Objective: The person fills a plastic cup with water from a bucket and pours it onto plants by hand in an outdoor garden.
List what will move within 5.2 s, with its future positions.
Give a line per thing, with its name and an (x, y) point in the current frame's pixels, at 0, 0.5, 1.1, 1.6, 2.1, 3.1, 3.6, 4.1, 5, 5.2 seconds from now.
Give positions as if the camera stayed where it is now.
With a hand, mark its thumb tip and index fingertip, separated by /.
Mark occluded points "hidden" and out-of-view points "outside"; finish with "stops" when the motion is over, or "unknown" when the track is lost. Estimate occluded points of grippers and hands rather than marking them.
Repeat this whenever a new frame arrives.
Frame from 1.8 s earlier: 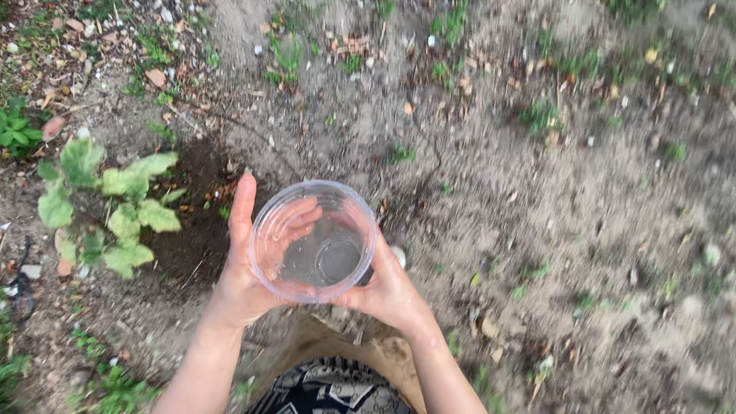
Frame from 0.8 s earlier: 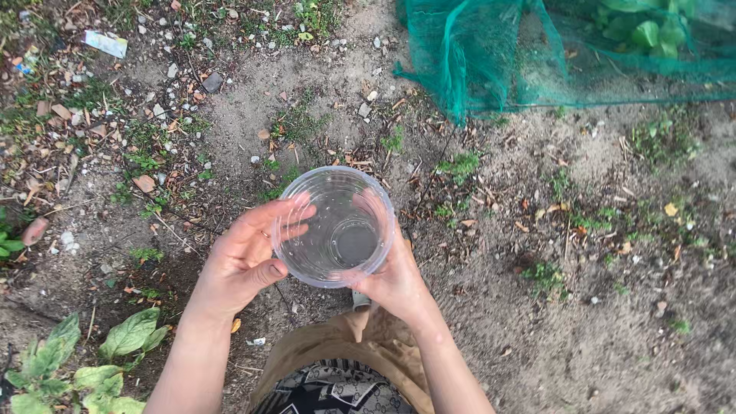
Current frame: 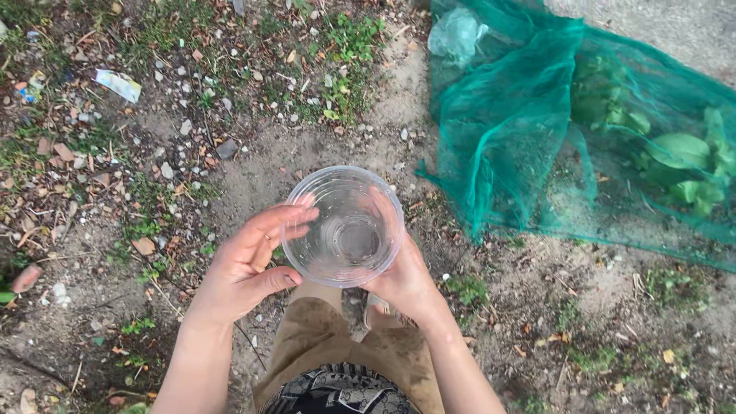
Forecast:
clear plastic cup: (346, 229) outside outside outside outside outside outside outside outside outside
left hand: (298, 281)/(298, 214) (237, 10)/outside outside outside outside outside outside outside outside outside
right hand: (339, 282)/(374, 190) (284, 48)/outside outside outside outside outside outside outside outside outside

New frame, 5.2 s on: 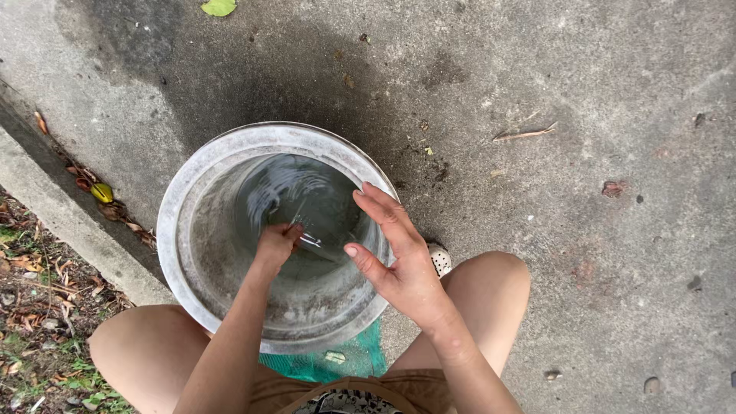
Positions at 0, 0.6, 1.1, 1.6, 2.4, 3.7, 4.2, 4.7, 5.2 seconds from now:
clear plastic cup: (308, 230) (278, 215) (214, 362) hidden hidden outside outside outside outside
left hand: (303, 225)/(299, 242) (285, 247)/(283, 241) outside unknown
right hand: (347, 252)/(356, 197) (360, 281)/(368, 220) outside/(323, 272) unknown

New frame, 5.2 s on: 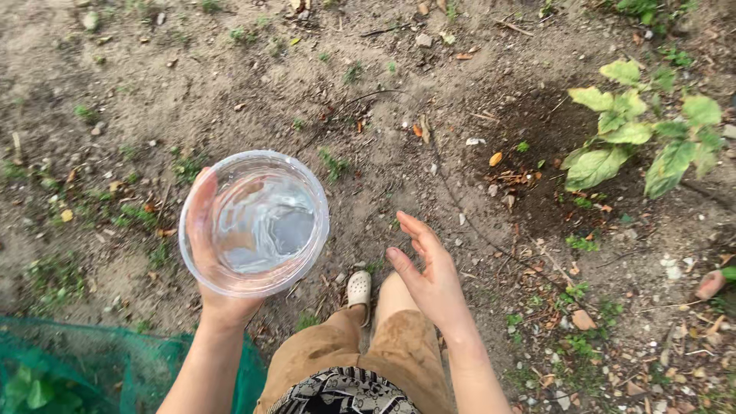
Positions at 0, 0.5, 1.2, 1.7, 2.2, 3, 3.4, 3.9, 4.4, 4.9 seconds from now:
clear plastic cup: (259, 224) outside outside outside outside outside outside outside outside outside
left hand: (303, 269)/(212, 185) (332, 5)/outside outside outside outside outside outside outside outside outside
right hand: (389, 253)/(399, 215) (403, 35)/(413, 10) outside outside outside outside outside outside outside outside

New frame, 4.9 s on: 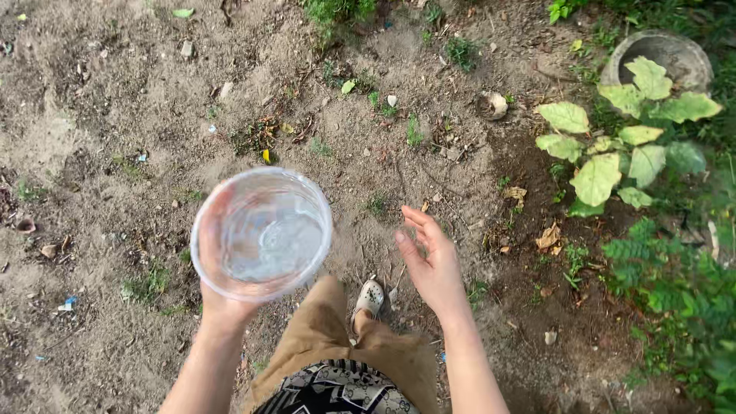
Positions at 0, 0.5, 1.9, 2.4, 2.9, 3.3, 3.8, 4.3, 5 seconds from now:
clear plastic cup: (265, 235) outside outside outside outside outside outside outside outside
left hand: (287, 286)/(229, 192) (322, 15)/outside outside outside outside outside outside outside outside
right hand: (397, 236)/(402, 208) (410, 63)/(417, 49) outside outside outside outside outside outside outside

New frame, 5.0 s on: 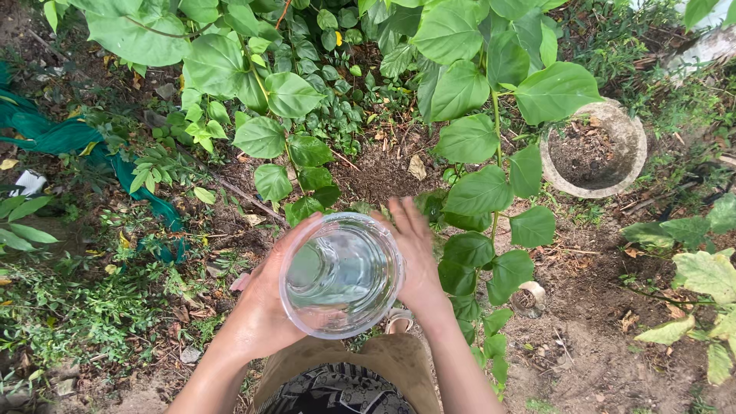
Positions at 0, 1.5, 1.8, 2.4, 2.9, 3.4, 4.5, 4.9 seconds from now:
left hand: (340, 318)/(316, 222) (346, 327)/(325, 229) stops
right hand: (366, 256)/(374, 214) (363, 278)/(360, 238) (369, 255)/(374, 222) (367, 260)/(368, 229) (369, 264)/(369, 236) (368, 265)/(365, 236) (367, 264)/(366, 236) (370, 259)/(368, 230)

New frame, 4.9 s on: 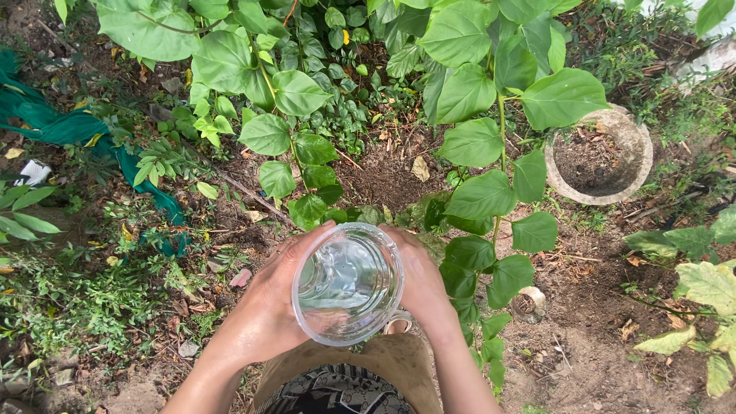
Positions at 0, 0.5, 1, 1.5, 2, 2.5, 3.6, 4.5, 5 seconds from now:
right hand: (373, 260)/(371, 231) (373, 259)/(384, 222) (364, 272)/(365, 239) (366, 264)/(375, 231) (378, 245)/(386, 214) (364, 269)/(365, 232) (377, 251)/(391, 213) (366, 273)/(367, 238) (380, 257)/(392, 218)

